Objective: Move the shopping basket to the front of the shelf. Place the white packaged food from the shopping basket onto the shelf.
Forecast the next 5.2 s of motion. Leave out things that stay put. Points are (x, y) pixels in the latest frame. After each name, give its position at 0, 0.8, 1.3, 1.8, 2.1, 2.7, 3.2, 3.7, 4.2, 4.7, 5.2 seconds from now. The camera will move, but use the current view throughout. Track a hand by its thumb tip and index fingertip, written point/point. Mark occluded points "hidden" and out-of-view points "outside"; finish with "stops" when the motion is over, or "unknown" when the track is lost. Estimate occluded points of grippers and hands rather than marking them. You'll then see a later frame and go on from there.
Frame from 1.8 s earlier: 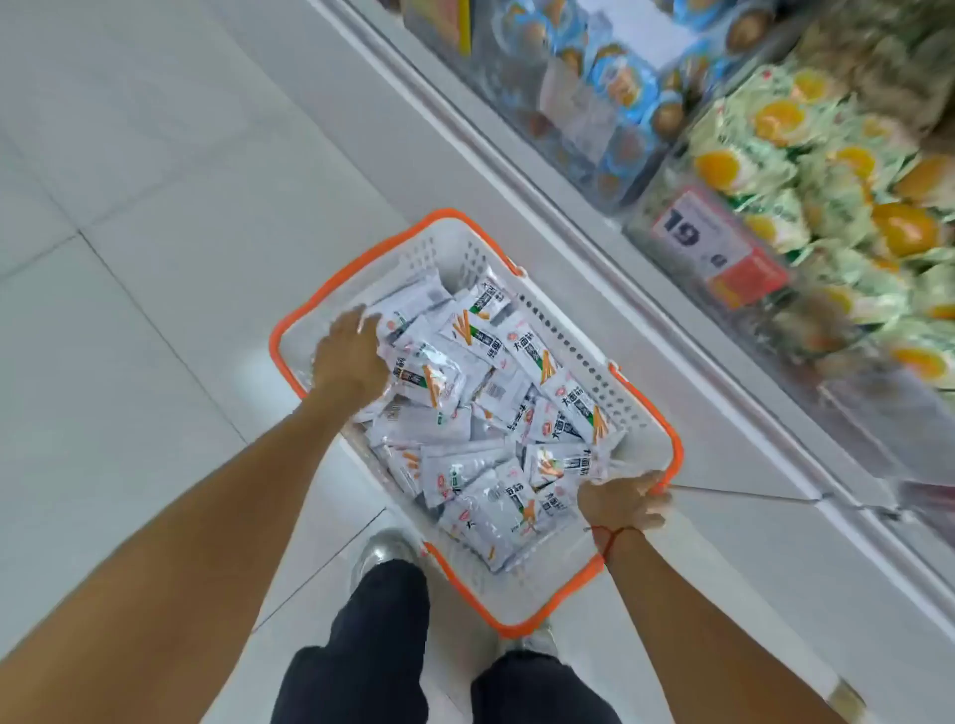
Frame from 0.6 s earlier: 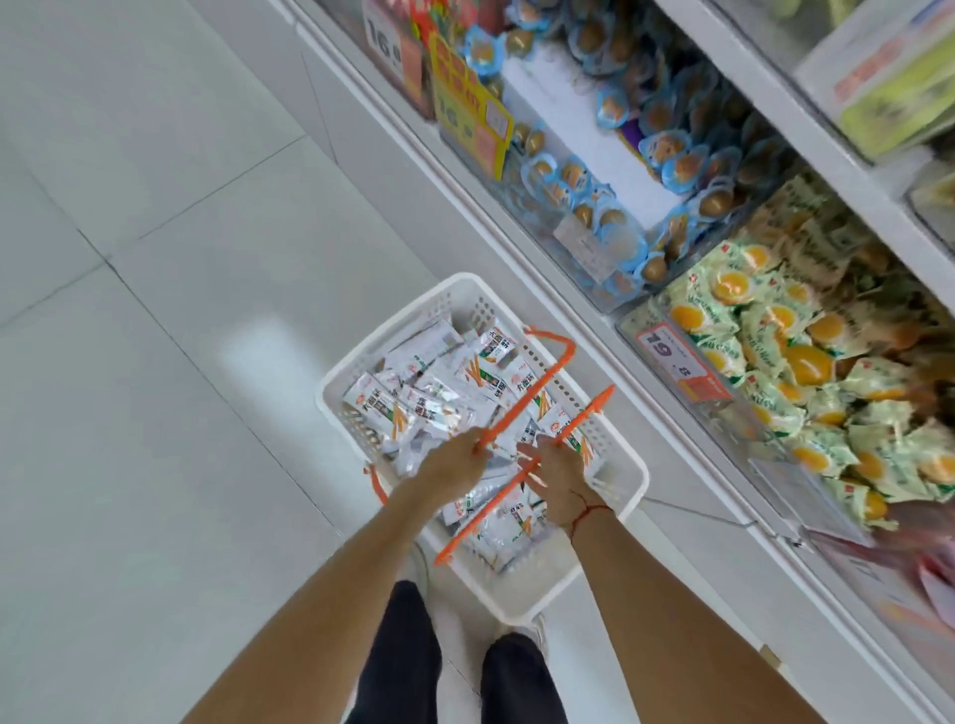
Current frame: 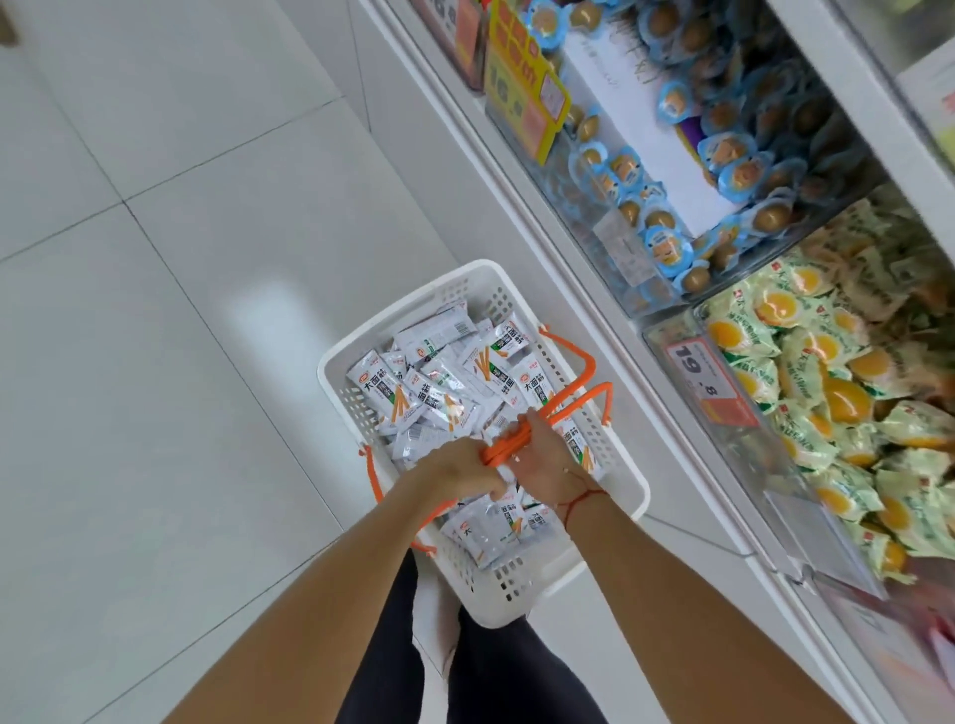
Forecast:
white shopping basket with orange handles: (480, 440) (282, 458) outside outside outside outside outside outside outside outside outside
left hand: (498, 499)/(490, 485) outside unknown

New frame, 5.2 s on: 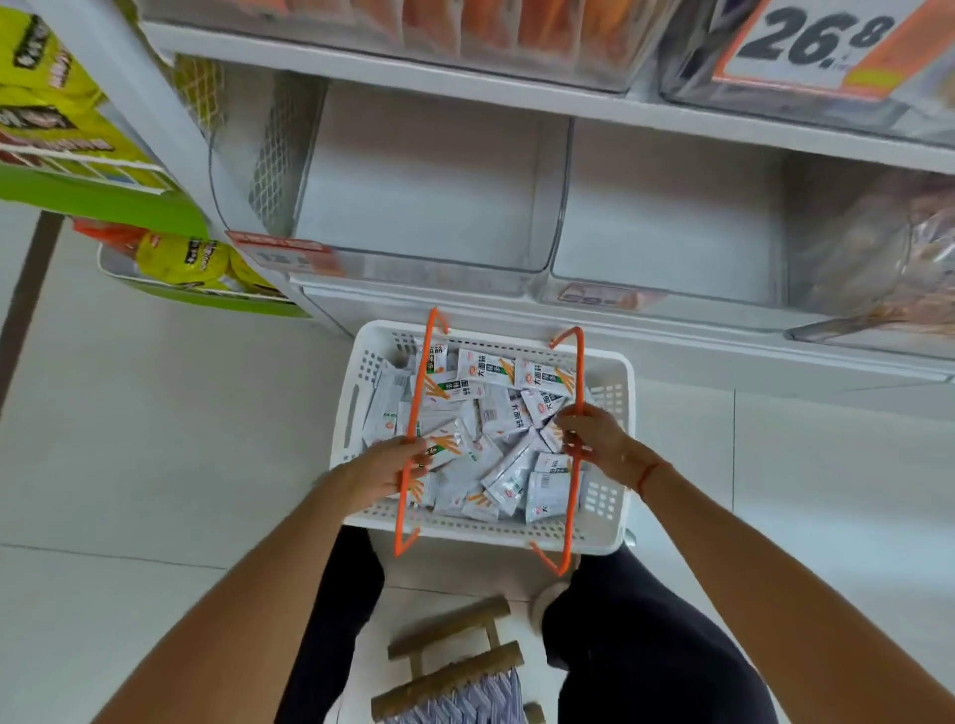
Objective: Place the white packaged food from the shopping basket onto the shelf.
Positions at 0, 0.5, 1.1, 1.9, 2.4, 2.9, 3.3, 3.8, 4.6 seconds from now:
stack of white snack packets: hidden (462, 389) (457, 384) (458, 381) (456, 379) (408, 368) (416, 377) (417, 367) (382, 374)
left hand: (429, 442)/(436, 448) (366, 422)/(370, 391) (442, 383)/(435, 362) (446, 398)/(437, 387) (440, 377)/(454, 384) (405, 376)/(390, 356) (411, 383)/(411, 368) (402, 374)/(415, 366) (381, 374)/(383, 357)
right hand: (554, 423)/(557, 417) (580, 427)/(569, 393) (488, 386)/(485, 359) (482, 379)/(483, 368) (465, 379)/(465, 380) (477, 392)/(485, 383) (483, 385)/(486, 394) (435, 370)/(435, 358) (447, 415)/(440, 392)

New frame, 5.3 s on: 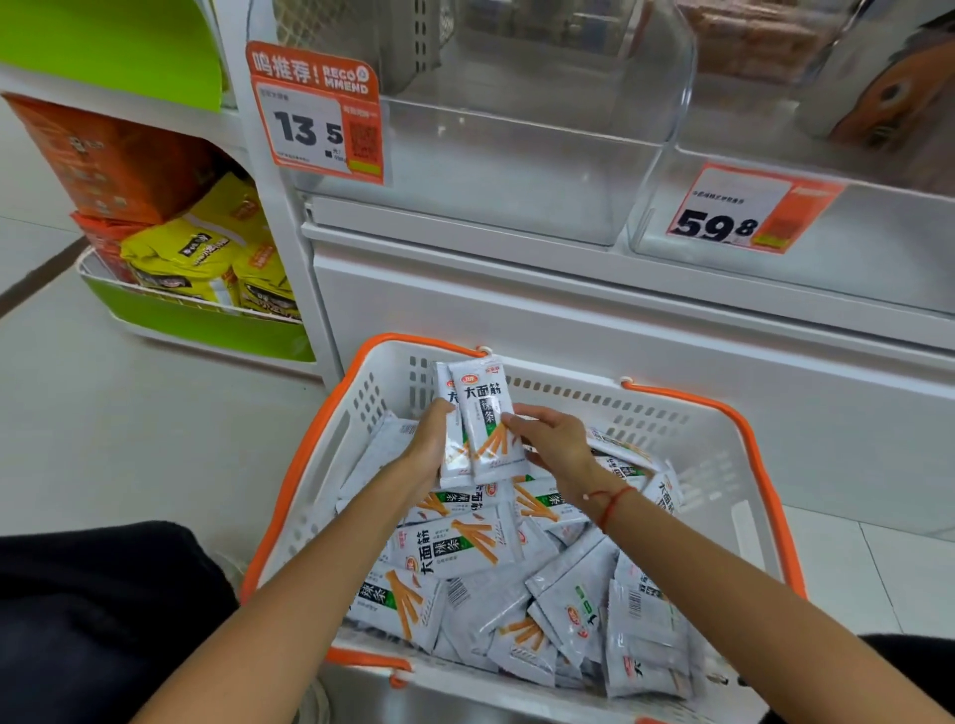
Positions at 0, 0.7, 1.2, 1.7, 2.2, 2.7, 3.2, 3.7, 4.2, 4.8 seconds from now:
stack of white snack packets: (480, 419) (461, 296) (446, 20) (416, 68) (403, 61) (402, 56) stops
left hand: (453, 410)/(480, 420) (465, 253)/(483, 287) outside (406, 59)/(398, 65) (384, 54)/(383, 48) (377, 68)/(403, 53) (377, 83)/(408, 50) (403, 9)/(401, 2) (443, 172)/(452, 184) (428, 495)/(447, 451)
right hand: (505, 419)/(506, 413) (473, 293)/(451, 314) outside (419, 61)/(425, 76) (404, 60)/(422, 63) (430, 49)/(437, 43) (421, 67)/(409, 57) (446, 46)/(426, 43) (481, 194)/(472, 204) (489, 509)/(479, 480)

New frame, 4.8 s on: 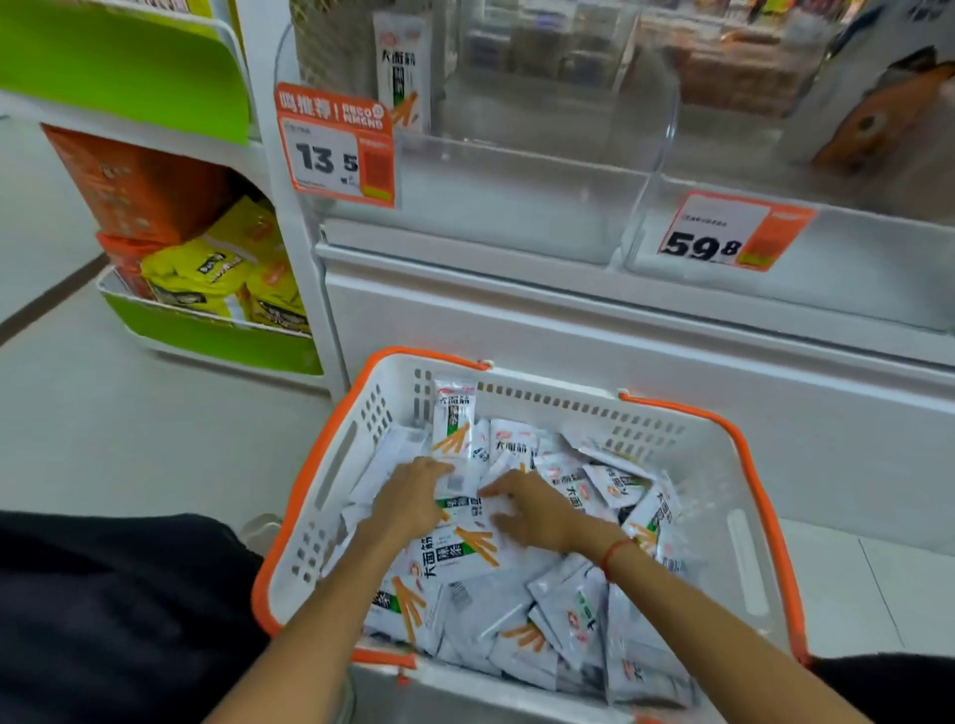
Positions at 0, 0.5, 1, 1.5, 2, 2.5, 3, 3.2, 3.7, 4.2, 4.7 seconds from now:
stack of white snack packets: (460, 500) (440, 443) (490, 445) (502, 433) (486, 444) (401, 412) (418, 459) (465, 482) (463, 474) (439, 466) (481, 485)
left hand: (432, 504)/(450, 462) (418, 433)/(418, 425) (473, 453)/(486, 455) (461, 404)/(481, 430) (469, 431)/(481, 429) (394, 412)/(403, 395) (424, 441)/(426, 425) (455, 452)/(468, 462) (451, 470)/(464, 461) (431, 454)/(438, 444) (475, 453)/(475, 432)
right hand: (491, 518)/(481, 490) (490, 535)/(490, 499) (508, 436)/(510, 430) (536, 439)/(529, 437) (502, 446)/(504, 437) (466, 481)/(452, 455) (539, 457)/(519, 441) (513, 448)/(483, 438) (552, 448)/(523, 433) (556, 504)/(551, 495) (499, 470)/(500, 434)

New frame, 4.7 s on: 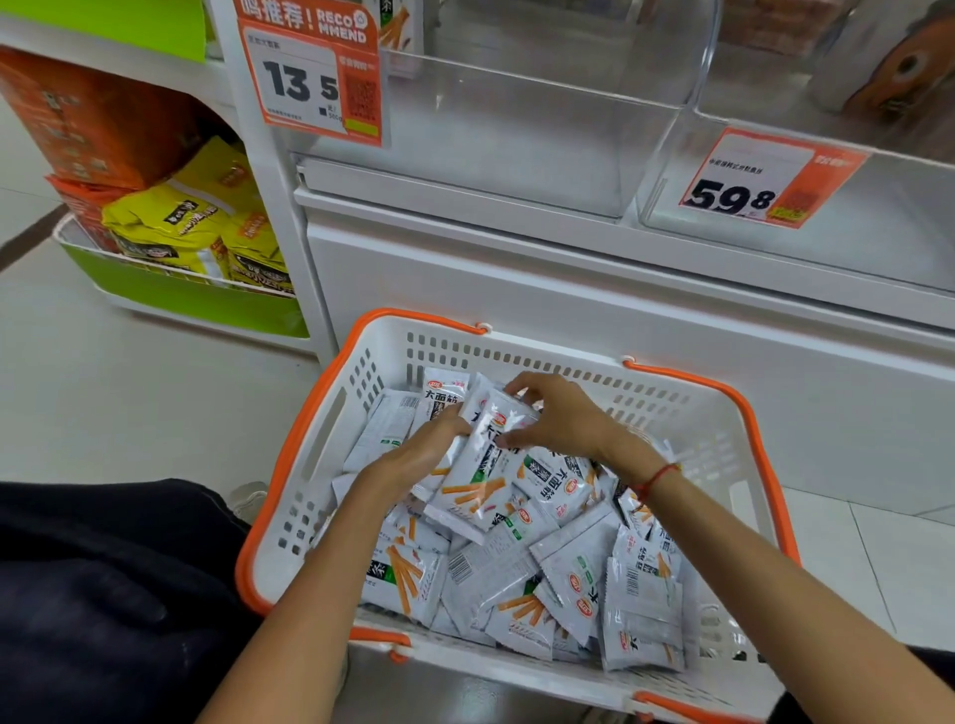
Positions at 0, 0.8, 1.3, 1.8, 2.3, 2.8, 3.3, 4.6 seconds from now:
stack of white snack packets: (477, 455) (467, 364) (459, 74) outside (411, 55) (392, 39) (383, 42) (387, 25)
left hand: (471, 422)/(472, 399) (457, 352)/(485, 351) (456, 97)/outside outside (385, 14)/(383, 13) (361, 5)/(384, 14) (359, 26)/(388, 6) (442, 213)/(450, 221)
right hand: (497, 440)/(499, 402) (473, 365)/(460, 320) (486, 89)/outside outside (407, 24)/outside (386, 39)/(398, 34) (395, 65)/(395, 66) (510, 283)/(486, 281)

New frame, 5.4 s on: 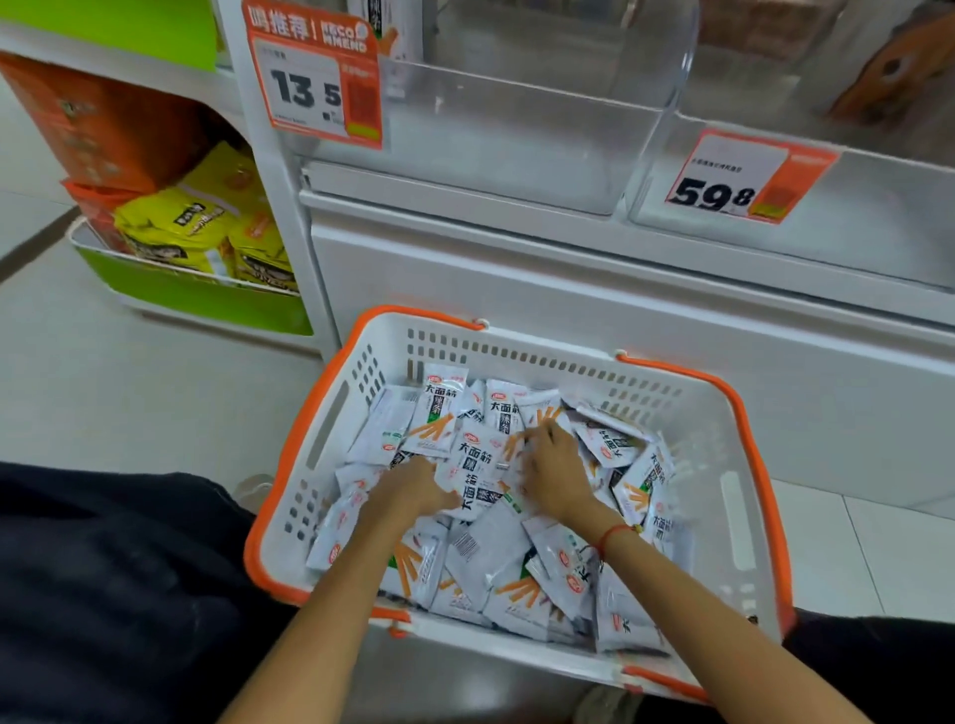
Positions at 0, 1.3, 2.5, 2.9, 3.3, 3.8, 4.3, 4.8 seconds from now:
stack of white snack packets: (472, 470) (494, 433) (417, 414) (413, 413) (437, 424) (486, 456) (468, 431) (469, 438)
white snack packet: (604, 418) (604, 418) (604, 418) (604, 418) (604, 418) (604, 418) (587, 409) (550, 430)
left hand: (462, 495)/(431, 493) (471, 415)/(487, 424) (413, 414)/(433, 418) (408, 412)/(426, 417) (418, 412)/(426, 406) (494, 421)/(478, 432) (464, 422)/(461, 424) (463, 423)/(458, 432)
right hand: (530, 458)/(528, 433) (510, 416)/(513, 377) (504, 486)/(495, 474) (508, 477)/(512, 449) (536, 454)/(521, 447) (494, 438)/(497, 395) (597, 433)/(599, 402) (567, 455)/(571, 433)

